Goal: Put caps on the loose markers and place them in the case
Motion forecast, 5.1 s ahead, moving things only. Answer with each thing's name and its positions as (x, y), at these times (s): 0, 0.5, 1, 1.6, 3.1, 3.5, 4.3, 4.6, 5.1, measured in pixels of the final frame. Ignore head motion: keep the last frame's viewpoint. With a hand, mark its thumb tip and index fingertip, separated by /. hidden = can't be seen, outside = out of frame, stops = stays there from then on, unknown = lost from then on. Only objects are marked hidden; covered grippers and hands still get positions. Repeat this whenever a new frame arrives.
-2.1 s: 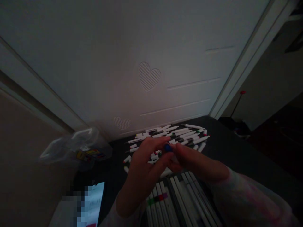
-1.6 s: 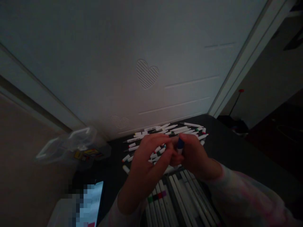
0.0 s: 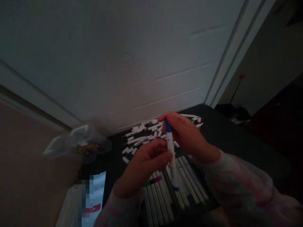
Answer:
white marker with blue band: (171, 154) (153, 175) (170, 190) (169, 190) (169, 189) (169, 188) (169, 188) (169, 189) (156, 187)
left hand: (175, 155)/(174, 153) (153, 184)/(152, 175) (173, 214)/(173, 197) (184, 226)/(173, 195) (176, 217)/(175, 204) (176, 216)/(176, 203) (180, 224)/(175, 203) (182, 220)/(172, 188) (178, 223)/(167, 187)
right hand: (166, 114)/(158, 123) (151, 153)/(152, 156) (160, 170)/(160, 173) (161, 166)/(158, 166) (162, 169)/(159, 169) (162, 170)/(158, 169) (162, 170)/(159, 170) (163, 162)/(160, 162) (171, 136)/(172, 135)

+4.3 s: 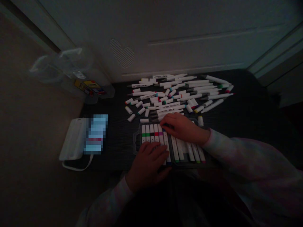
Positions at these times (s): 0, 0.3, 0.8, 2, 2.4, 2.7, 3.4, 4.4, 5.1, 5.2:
white marker with blue band: (167, 143) (166, 143) (153, 140) stops
left hand: (169, 168)/(169, 154) (171, 166)/(169, 143) (167, 167)/(164, 141) (157, 158)/(157, 136) (156, 156)/(157, 136) (154, 154)/(158, 135) (154, 154)/(158, 135) (133, 126)/(130, 108) (133, 112)/(131, 100) (133, 109)/(130, 98)
right hand: (164, 127)/(160, 127) (168, 119)/(165, 119) (189, 94)/(189, 94) (206, 104)/(208, 107) (195, 119)/(199, 120) (192, 116)/(195, 116) (190, 116)/(192, 116) (191, 102)/(196, 107) (188, 104)/(193, 110) (187, 104)/(193, 110)

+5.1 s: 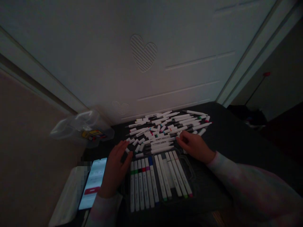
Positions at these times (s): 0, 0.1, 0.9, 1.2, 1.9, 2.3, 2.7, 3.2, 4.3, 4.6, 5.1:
left hand: (131, 153)/(129, 142) (131, 150)/(129, 140) (124, 145)/(127, 141) (125, 144)/(127, 141) (131, 149)/(134, 144) (131, 152)/(135, 145) unknown
right hand: (177, 139)/(183, 143) (177, 139)/(182, 143) (179, 137)/(184, 143) (180, 137)/(184, 140) (181, 142)/(178, 143) (182, 143)/(176, 142) (182, 143)/(176, 142) (182, 142)/(176, 142) (180, 136)/(180, 135) (166, 121)/(167, 122) (142, 122)/(145, 121)

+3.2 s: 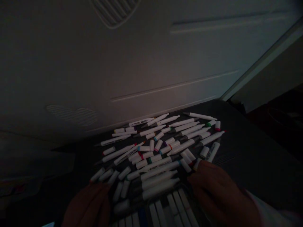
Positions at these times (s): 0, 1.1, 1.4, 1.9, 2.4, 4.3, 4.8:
left hand: (104, 204)/(111, 191) (75, 204)/(85, 184) (74, 198)/(80, 182) (72, 202)/(80, 190) (69, 203)/(76, 193) (98, 198)/(103, 186) (101, 198)/(106, 187)
right hand: (200, 185)/(190, 186) (192, 168)/(188, 161) (169, 147)/(167, 143) (124, 137)/(129, 132) (125, 136)/(129, 131) unknown

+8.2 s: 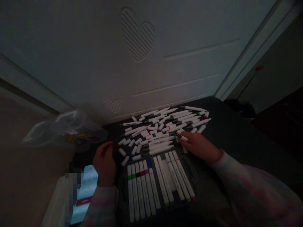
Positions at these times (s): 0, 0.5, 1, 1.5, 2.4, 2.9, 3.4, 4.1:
left hand: (111, 146)/(111, 143) (120, 147)/(123, 144) (120, 147)/(123, 144) (121, 147)/(123, 144) (122, 147)/(124, 144) stops
right hand: (178, 139)/(178, 141) (177, 140)/(179, 143) (177, 141)/(178, 144) (176, 145)/(176, 147) (177, 140)/(177, 143) (180, 139)/(176, 138) (179, 139)/(176, 138) (180, 137)/(175, 136)

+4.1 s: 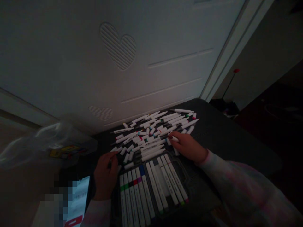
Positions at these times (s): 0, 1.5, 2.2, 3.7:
white marker cap: (175, 139) (175, 136) (180, 137) (168, 134)
left hand: (115, 157)/(118, 153) (138, 141)/(141, 142) (140, 142)/(138, 138) (115, 129)/(119, 132)
right hand: (170, 140)/(167, 139) (171, 139)/(167, 139) (170, 138)/(168, 139) (153, 136)/(154, 139)

